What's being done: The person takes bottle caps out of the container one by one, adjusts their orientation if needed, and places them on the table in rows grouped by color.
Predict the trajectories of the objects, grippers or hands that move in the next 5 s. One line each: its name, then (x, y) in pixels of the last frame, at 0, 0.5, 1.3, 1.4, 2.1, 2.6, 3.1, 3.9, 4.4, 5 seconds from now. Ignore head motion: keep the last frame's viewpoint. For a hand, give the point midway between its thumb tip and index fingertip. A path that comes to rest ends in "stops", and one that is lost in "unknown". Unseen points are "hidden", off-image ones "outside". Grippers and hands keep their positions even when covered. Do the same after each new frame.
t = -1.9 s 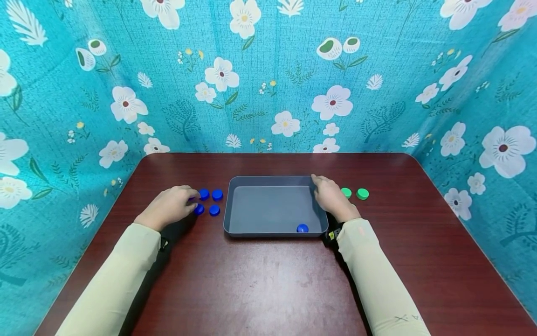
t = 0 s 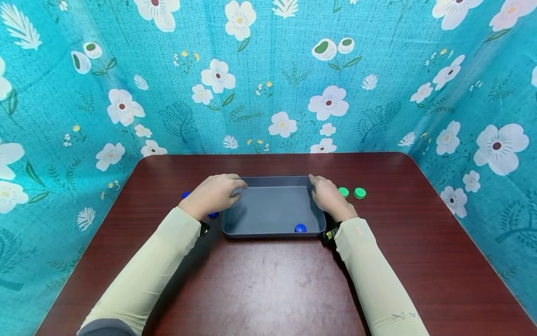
left hand: (248, 193) (258, 199) (272, 206) (274, 207) (285, 211) (294, 214) (298, 219) (306, 227) stops

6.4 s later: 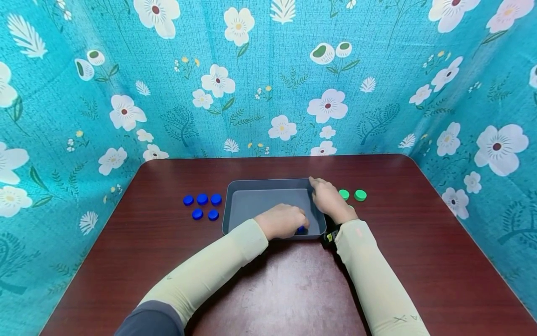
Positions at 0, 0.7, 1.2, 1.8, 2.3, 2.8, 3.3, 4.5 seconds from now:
blue bottle cap: (301, 230) (301, 228) (300, 227) (298, 223) (292, 223) (283, 221) (267, 215) (233, 208)
left hand: (308, 230) (309, 228) (307, 228) (304, 225) (300, 225) (291, 222) (274, 217) (241, 212)

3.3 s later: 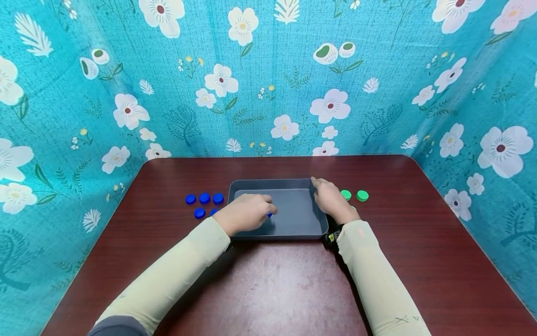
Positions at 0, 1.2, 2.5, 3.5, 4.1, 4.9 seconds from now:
blue bottle cap: (269, 215) (236, 207) (201, 207) (186, 211) stops
left hand: (277, 216) (243, 211) (209, 209) (195, 212) stops

